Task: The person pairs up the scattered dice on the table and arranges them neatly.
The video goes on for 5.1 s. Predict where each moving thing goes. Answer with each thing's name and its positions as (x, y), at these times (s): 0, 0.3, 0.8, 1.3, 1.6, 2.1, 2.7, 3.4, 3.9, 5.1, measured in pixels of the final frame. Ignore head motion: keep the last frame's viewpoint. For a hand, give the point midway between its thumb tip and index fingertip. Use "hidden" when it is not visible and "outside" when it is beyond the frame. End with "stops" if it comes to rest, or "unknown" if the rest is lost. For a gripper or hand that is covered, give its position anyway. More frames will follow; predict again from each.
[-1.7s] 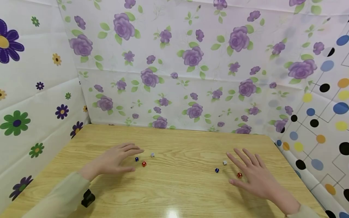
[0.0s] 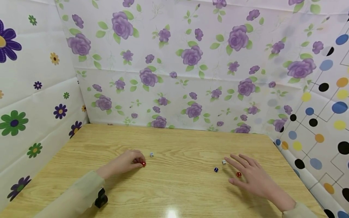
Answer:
red die: (143, 164) (146, 166) (153, 171) (160, 177) (165, 181) (169, 186) (174, 191) (177, 193) stops
left hand: (143, 163) (145, 165) (152, 170) (159, 175) (163, 180) (168, 185) (173, 190) (175, 192) stops
right hand: (224, 166) (220, 166) (212, 170) (205, 179) (199, 181) (189, 186) (182, 189) (178, 191) stops

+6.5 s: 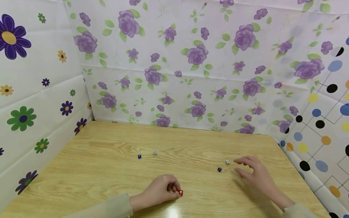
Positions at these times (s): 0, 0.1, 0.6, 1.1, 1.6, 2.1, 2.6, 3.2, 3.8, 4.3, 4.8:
red die: (242, 175) (242, 175) (242, 175) (242, 174) (238, 173) (222, 174) (207, 179) (195, 186) (190, 191) (188, 192) (187, 191)
right hand: (231, 164) (233, 164) (238, 170) (237, 173) (234, 171) (219, 174) (203, 179) (192, 186) (188, 190) (186, 191) (184, 191)

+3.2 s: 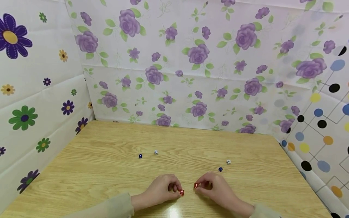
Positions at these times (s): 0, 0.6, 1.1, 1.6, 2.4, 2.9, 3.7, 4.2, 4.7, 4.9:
red die: (196, 186) (191, 190) (189, 191) stops
right hand: (192, 186) (189, 190) (187, 191) stops

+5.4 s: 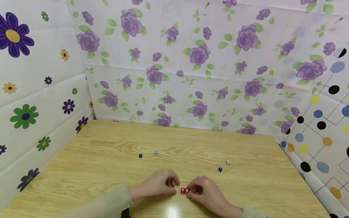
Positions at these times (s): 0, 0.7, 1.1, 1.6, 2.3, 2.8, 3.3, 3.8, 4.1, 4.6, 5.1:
blue die: (141, 156) (141, 156) (141, 156) (141, 156) (141, 155) (141, 156) (143, 158) (150, 162) (156, 165) (162, 167) (168, 169)
left hand: (176, 186) (156, 164) (150, 157) (142, 152) (140, 154) (140, 154) (142, 157) (150, 161) (155, 164) (161, 166) (167, 168)

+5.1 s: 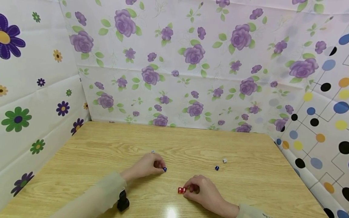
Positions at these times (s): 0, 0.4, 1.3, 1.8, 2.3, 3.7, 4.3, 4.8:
blue die: (165, 170) (171, 173) (178, 177) (180, 178) (180, 178) hidden (180, 178) (180, 178)
left hand: (164, 169) (169, 172) (176, 175) stops
right hand: (182, 190) (181, 190) (182, 190) (181, 190) (181, 190) (212, 161) (213, 166) (213, 167)

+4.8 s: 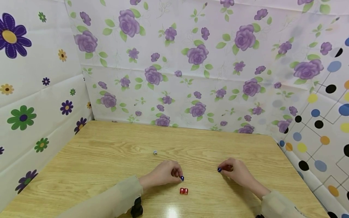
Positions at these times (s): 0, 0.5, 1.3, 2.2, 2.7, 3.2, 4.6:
blue die: (219, 170) (219, 170) (212, 172) (198, 174) (189, 177) (187, 178) (186, 179)
right hand: (216, 168) (216, 168) (209, 171) (195, 173) (187, 177) (186, 177) (184, 178)

